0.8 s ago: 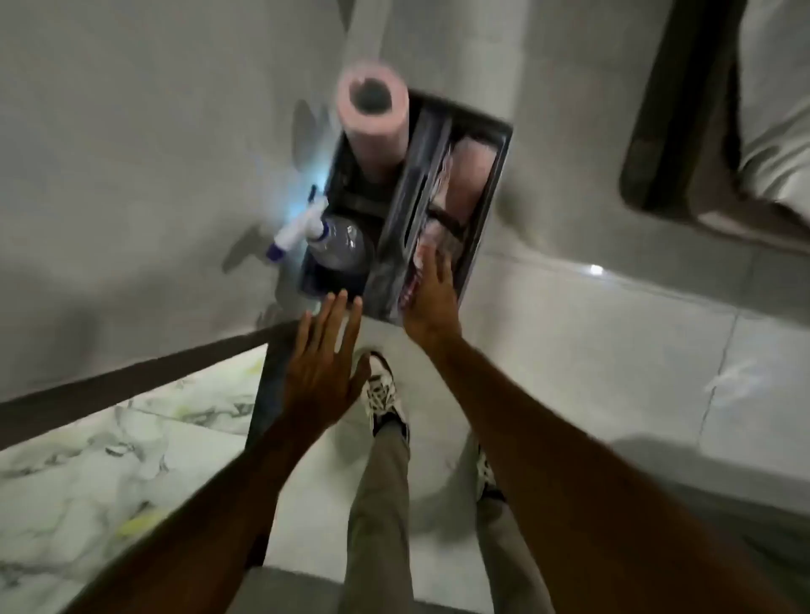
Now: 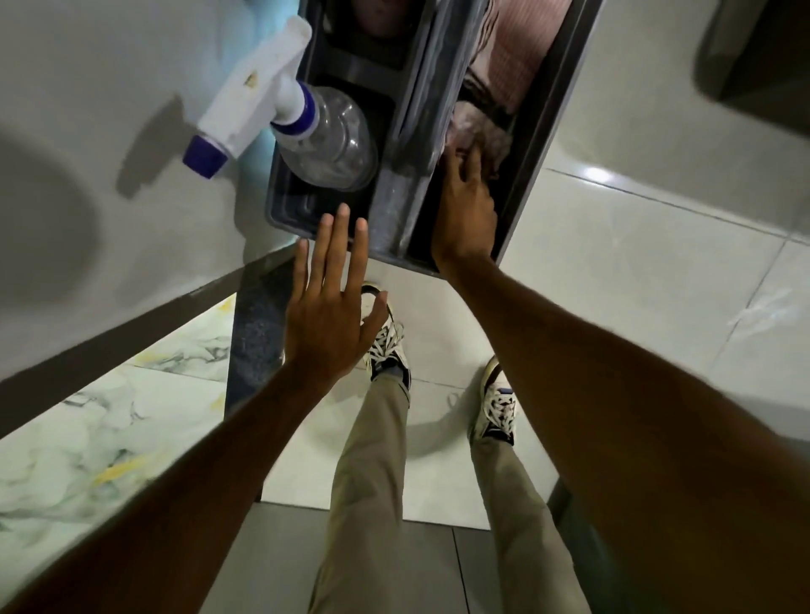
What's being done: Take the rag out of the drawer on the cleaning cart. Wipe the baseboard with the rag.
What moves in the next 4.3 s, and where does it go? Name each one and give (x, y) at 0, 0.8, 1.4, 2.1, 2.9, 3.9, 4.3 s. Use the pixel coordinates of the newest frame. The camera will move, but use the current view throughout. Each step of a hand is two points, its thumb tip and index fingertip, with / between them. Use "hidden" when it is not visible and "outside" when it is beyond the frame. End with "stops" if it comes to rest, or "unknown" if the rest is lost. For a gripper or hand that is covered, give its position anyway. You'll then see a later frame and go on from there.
crumpled pink and white rag: (475, 137) (402, 413) (262, 339) (241, 330) (278, 313) (263, 358) (226, 380)
left hand: (388, 283)/(353, 222) (378, 498)/(318, 475) (322, 430)/(292, 425) (322, 385)/(296, 379) (321, 402)/(295, 398) (315, 406)/(290, 405) (309, 413)/(286, 417)
right hand: (441, 205)/(456, 138) (419, 444)/(398, 409) (262, 352)/(260, 335) (257, 349)/(233, 328) (291, 331)/(273, 316) (281, 369)/(260, 362) (243, 392)/(222, 379)

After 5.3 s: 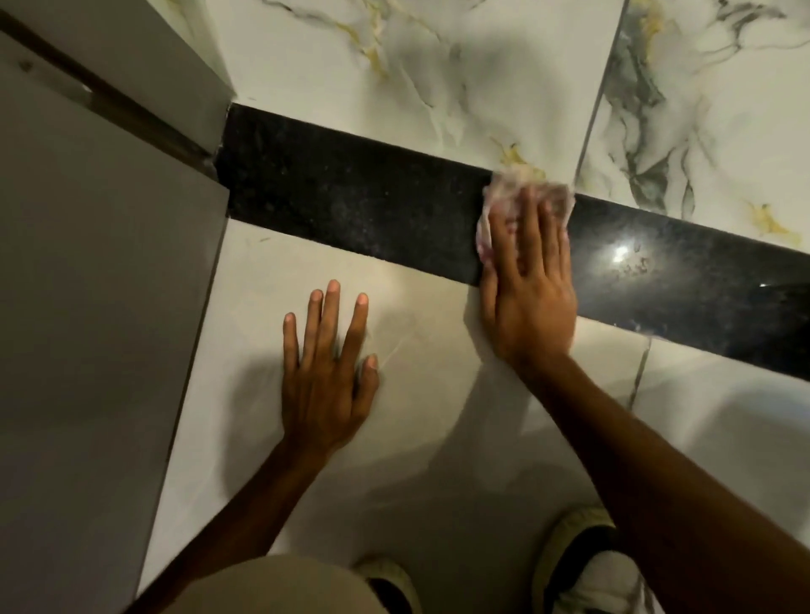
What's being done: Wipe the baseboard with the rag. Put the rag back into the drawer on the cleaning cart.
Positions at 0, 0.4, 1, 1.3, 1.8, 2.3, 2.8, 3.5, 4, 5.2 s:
crumpled pink and white rag: (524, 218) (414, 251) (388, 219) (252, 157) (339, 162) (517, 158) (801, 246) (796, 297) (756, 287) hidden
left hand: (370, 349)/(353, 295) (348, 343)/(319, 293) (339, 341)/(300, 296) (335, 337)/(292, 299) (337, 335)/(297, 291) (458, 357)/(449, 303) (553, 373)/(568, 315) (588, 381)/(609, 322) (597, 396)/(613, 329) unknown
right hand: (488, 254)/(507, 200) (410, 311)/(403, 259) (383, 279)/(377, 226) (260, 207)/(239, 148) (327, 210)/(329, 152) (487, 206)/(506, 150) (736, 255)/(798, 229) (739, 320)/(787, 285) (700, 331)/(745, 276) unknown

